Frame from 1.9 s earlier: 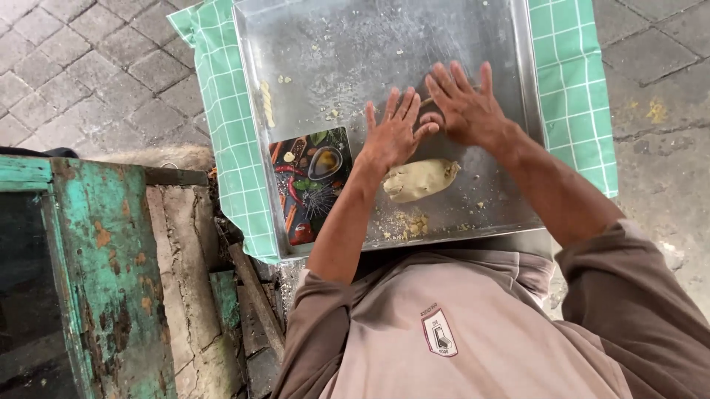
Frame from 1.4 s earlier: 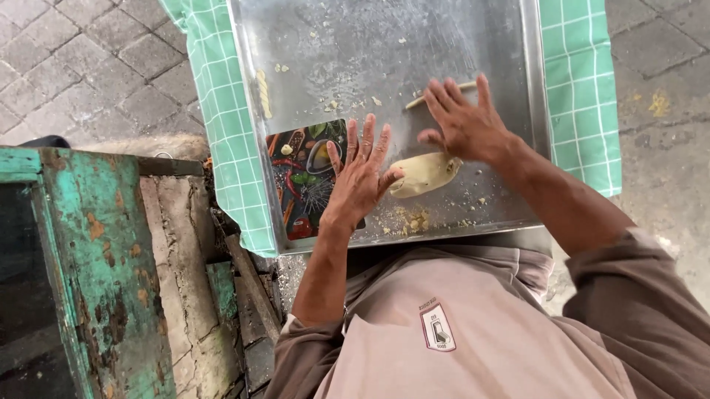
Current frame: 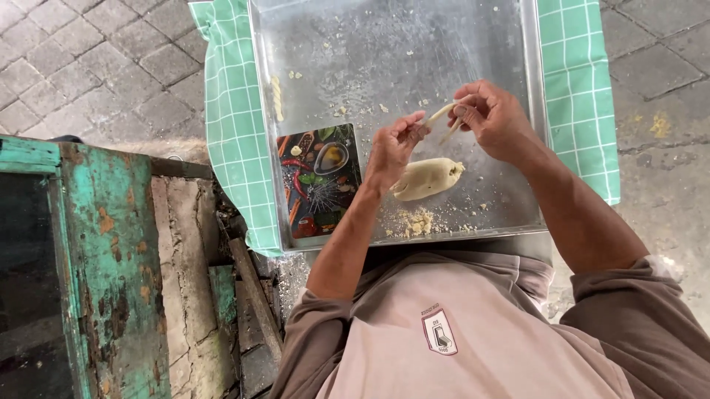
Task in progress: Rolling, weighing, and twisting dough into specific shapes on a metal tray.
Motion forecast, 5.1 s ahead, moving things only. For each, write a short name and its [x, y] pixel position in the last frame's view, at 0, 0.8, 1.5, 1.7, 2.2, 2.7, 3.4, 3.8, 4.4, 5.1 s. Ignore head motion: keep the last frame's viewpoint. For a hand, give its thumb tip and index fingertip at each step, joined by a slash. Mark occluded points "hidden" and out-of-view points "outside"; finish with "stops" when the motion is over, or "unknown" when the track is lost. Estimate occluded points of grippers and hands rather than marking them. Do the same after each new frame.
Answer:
thin dough strand: [443, 112] [430, 126] [427, 140] [430, 143] [422, 156] [432, 173] [424, 163] [417, 156] stops
left hand: [427, 129]/[426, 115] [418, 148]/[421, 140] [414, 160]/[415, 149] [415, 164]/[417, 153] [415, 173]/[415, 152] [428, 173]/[434, 162] [420, 171]/[427, 165] [404, 162]/[411, 155] [418, 164]/[422, 158] [413, 170]/[414, 160]
right hand: [453, 108]/[453, 97] [433, 121]/[429, 114] [437, 148]/[434, 137] [435, 147]/[434, 138] [432, 158]/[423, 160] [430, 164]/[419, 170] [429, 151]/[417, 156] [426, 150]/[419, 150] [428, 140]/[423, 136] [438, 163]/[422, 158]

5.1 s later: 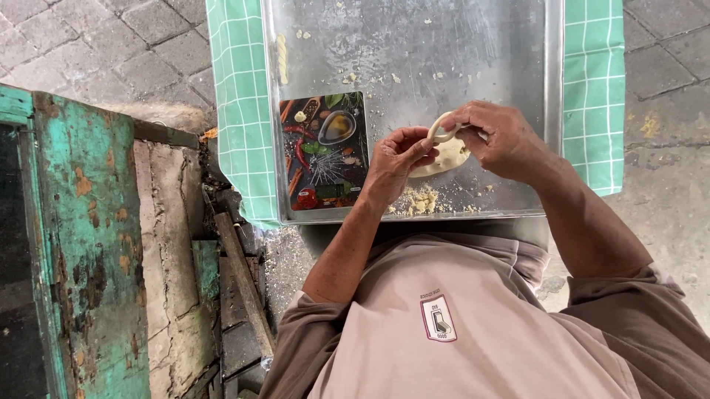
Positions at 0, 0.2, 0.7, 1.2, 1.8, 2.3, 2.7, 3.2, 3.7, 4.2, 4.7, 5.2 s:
thin dough strand: [442, 125] [441, 131] [433, 147] [424, 150] [411, 151] [400, 146] [375, 129] [350, 107] [309, 66] [291, 53] [294, 58] [293, 61]
left hand: [429, 142]/[429, 133] [423, 142]/[424, 136] [418, 156]/[418, 147] [402, 151]/[401, 143] [392, 157]/[390, 151] [376, 156]/[374, 150] [352, 145]/[351, 139] [332, 124]/[330, 117] [300, 89]/[297, 82] [290, 85]/[289, 77] [287, 85]/[294, 85] [286, 96]/[287, 91]
right hand: [459, 134]/[444, 127] [454, 136]/[448, 131] [436, 140]/[438, 125] [431, 161]/[429, 151] [424, 146]/[426, 145] [406, 147]/[408, 138] [386, 132]/[382, 116] [358, 86]/[355, 77] [306, 38]/[307, 45] [281, 29]/[283, 34] [288, 29]/[291, 37] [287, 32]/[284, 30]

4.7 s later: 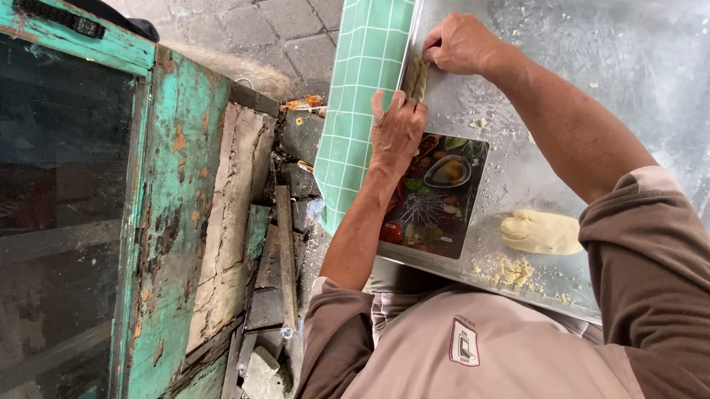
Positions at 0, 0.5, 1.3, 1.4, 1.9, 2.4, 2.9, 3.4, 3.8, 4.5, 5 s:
left hand: [409, 114]/[418, 117] [403, 124]/[406, 118] [399, 123]/[413, 122] [396, 124]/[414, 119] [400, 124]/[414, 120] [389, 129]/[404, 116] [390, 166]/[401, 151] [386, 173]/[398, 161] [384, 169]/[393, 152] stops
right hand: [429, 55]/[429, 63] [427, 58]/[424, 54] [431, 59]/[427, 34] [426, 57]/[428, 32] [437, 59]/[429, 63] [436, 109]/[412, 115] [449, 71]/[438, 53] [448, 61]/[452, 74] [481, 125]/[471, 120] [481, 53]/[495, 69] [546, 157]/[517, 171]

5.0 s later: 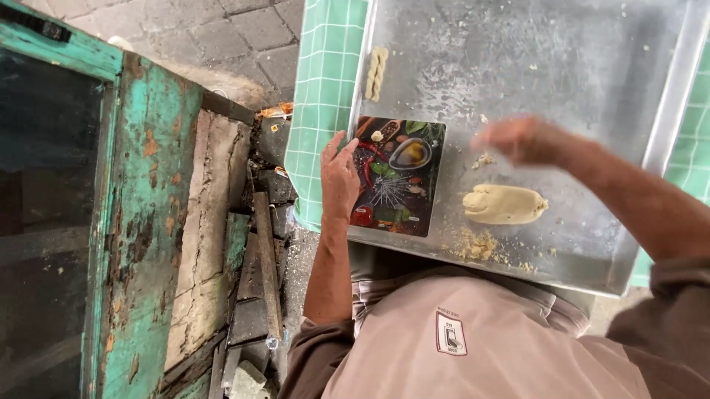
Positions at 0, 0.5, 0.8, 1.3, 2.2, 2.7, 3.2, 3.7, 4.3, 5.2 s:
large dough lump: [505, 204] [505, 204] [505, 204] [491, 203] [502, 129] [498, 201] [487, 139] [477, 154] [490, 215] [496, 206]
left hand: [350, 156]/[356, 139] [350, 156]/[358, 140] [350, 154]/[360, 141] [358, 153]/[361, 138] [360, 156]/[359, 143] [364, 154]/[362, 142] stops
right hand: [499, 133]/[474, 148] [453, 82]/[425, 50] [494, 163]/[461, 160] [480, 227]/[475, 188] [479, 88]/[499, 45] [483, 228]/[484, 206] [472, 151]/[489, 145] [480, 168]/[487, 163] [494, 223]/[491, 200] [502, 212]/[497, 185]

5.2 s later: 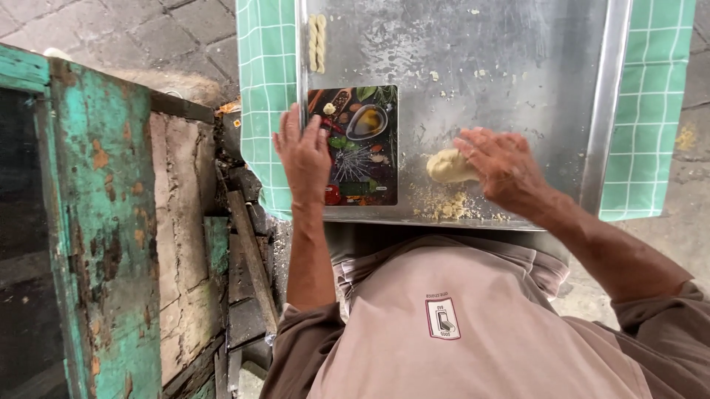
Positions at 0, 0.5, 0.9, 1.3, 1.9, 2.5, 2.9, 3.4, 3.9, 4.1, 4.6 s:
large dough lump: [459, 165] [458, 159] [484, 193] [470, 180] [464, 165] [474, 173] [475, 188] [489, 176] [485, 175] [496, 156] [462, 160]
left hand: [321, 128]/[318, 115] [460, 172]/[458, 142] [463, 175]/[493, 154] [469, 160]/[469, 168] [442, 145]/[448, 133] [451, 145]/[471, 158] [474, 140]/[444, 103] [489, 169]/[469, 111] [476, 162]/[475, 100] [496, 182]/[480, 128] [456, 140]/[462, 157]
right hand: [465, 170]/[458, 144] [456, 170]/[461, 155] [498, 196]/[494, 180] [496, 177]/[488, 163] [489, 149]/[487, 141] [503, 138]/[487, 138] [484, 177]/[461, 153] [517, 131]/[473, 115] [511, 147]/[490, 125] [543, 140]/[508, 134] [489, 162]/[492, 138]

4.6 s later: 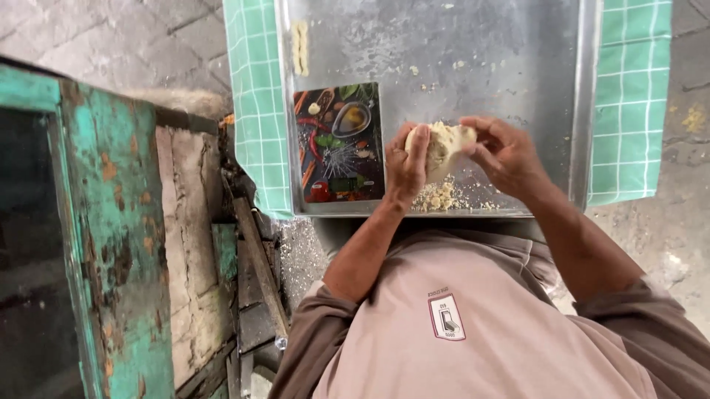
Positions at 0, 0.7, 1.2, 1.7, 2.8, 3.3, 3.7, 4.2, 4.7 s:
large dough lump: [440, 147] [449, 154] [449, 158] [434, 170] [440, 165] [439, 159] [439, 159] [453, 153] [446, 158]
left hand: [428, 127]/[437, 144] [471, 155]/[469, 140] [449, 154]/[443, 123] [343, 139]/[340, 136] [308, 154]/[305, 144] [303, 154]/[300, 143] [334, 156]/[329, 147] [442, 172]/[453, 145] [380, 186]/[361, 162]
right hand: [466, 148]/[469, 124] [477, 146]/[474, 138] [458, 135]/[461, 127] [404, 142]/[405, 142] [459, 166]/[448, 154] [458, 152]/[461, 115] [474, 151]/[472, 146] [470, 159]/[473, 145] [477, 157]/[475, 144]

